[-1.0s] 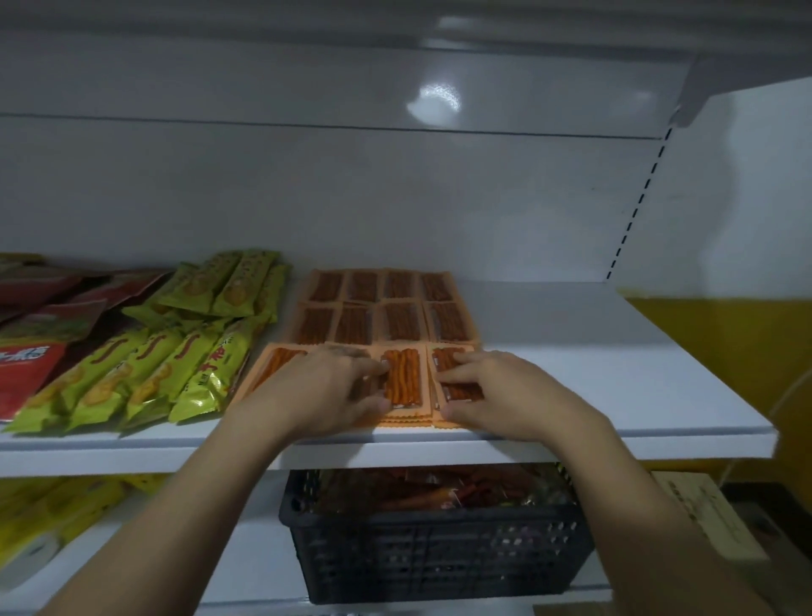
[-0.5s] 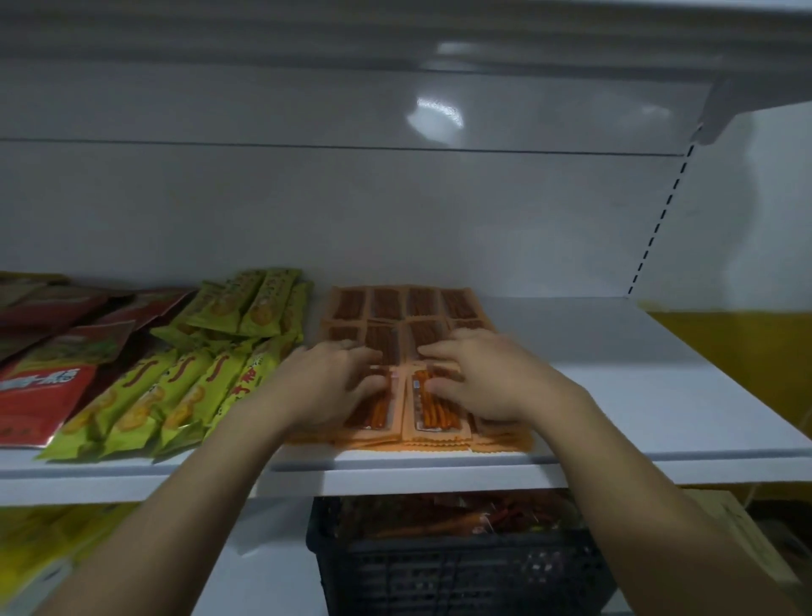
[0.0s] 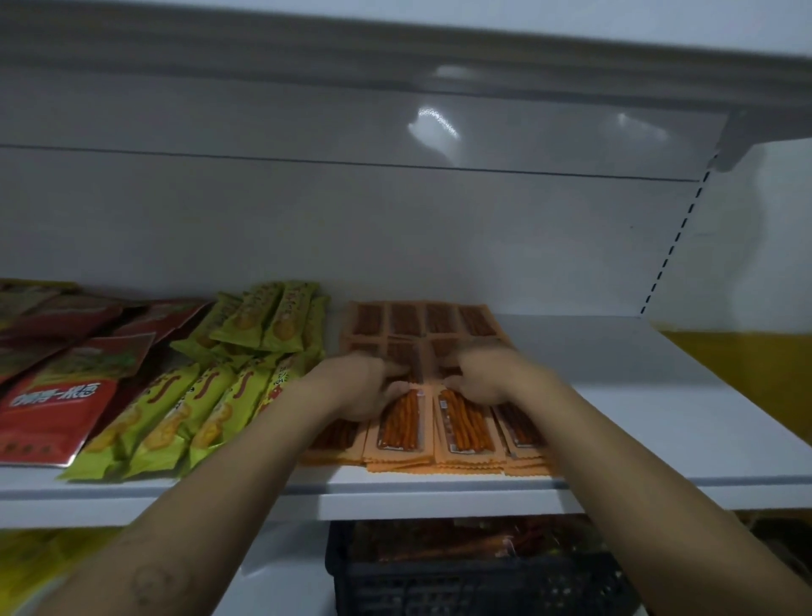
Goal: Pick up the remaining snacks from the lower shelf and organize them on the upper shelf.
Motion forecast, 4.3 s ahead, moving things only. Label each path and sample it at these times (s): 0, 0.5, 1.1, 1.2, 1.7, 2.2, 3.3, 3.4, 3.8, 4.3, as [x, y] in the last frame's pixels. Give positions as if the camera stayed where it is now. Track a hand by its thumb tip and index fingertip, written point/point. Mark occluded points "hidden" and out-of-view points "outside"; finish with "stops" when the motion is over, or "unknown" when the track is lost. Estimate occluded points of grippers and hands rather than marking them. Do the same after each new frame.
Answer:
orange spicy-strip snack packet: [521, 427] [521, 427] [521, 427] [521, 427] [521, 427] [521, 427] [521, 427] [518, 424] [506, 414] [512, 415]
left hand: [411, 379]/[409, 362] [383, 381]/[372, 367] [375, 374]/[372, 357] [370, 381]/[365, 354] [359, 450]/[370, 389] [359, 433]/[367, 378] [377, 462]/[369, 423] [385, 464]/[383, 406] [434, 468]/[434, 430] [458, 465]/[466, 428]
right hand: [440, 379]/[441, 369] [398, 375]/[399, 370] [398, 373]/[392, 357] [387, 382]/[386, 349] [394, 441]/[384, 387] [367, 435]/[373, 381] [394, 454]/[390, 403] [413, 442]/[409, 376] [465, 445]/[459, 407] [498, 439]/[490, 404]

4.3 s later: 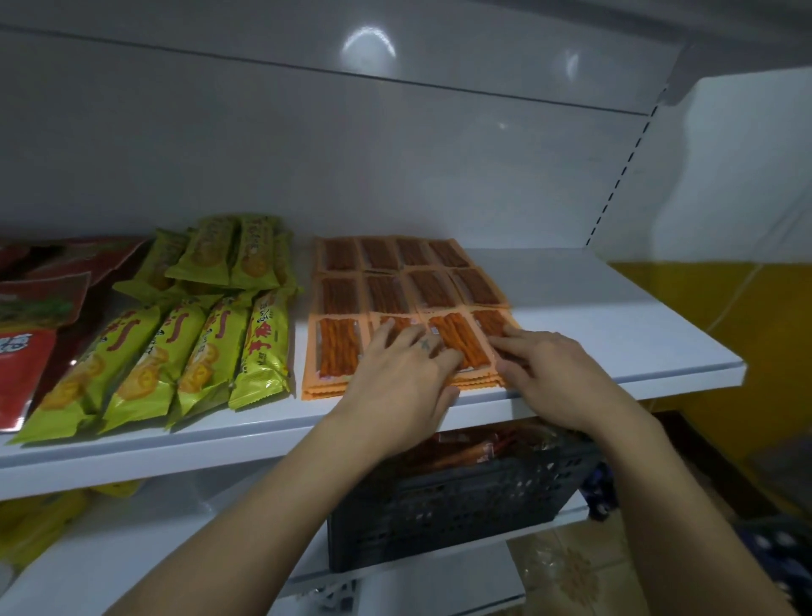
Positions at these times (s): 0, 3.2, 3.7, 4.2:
orange spicy-strip snack packet: [396, 335] [414, 358] stops
right hand: [493, 356]/[480, 327] [368, 262]/[370, 261] [367, 263]/[363, 251] [382, 251]/[374, 236]

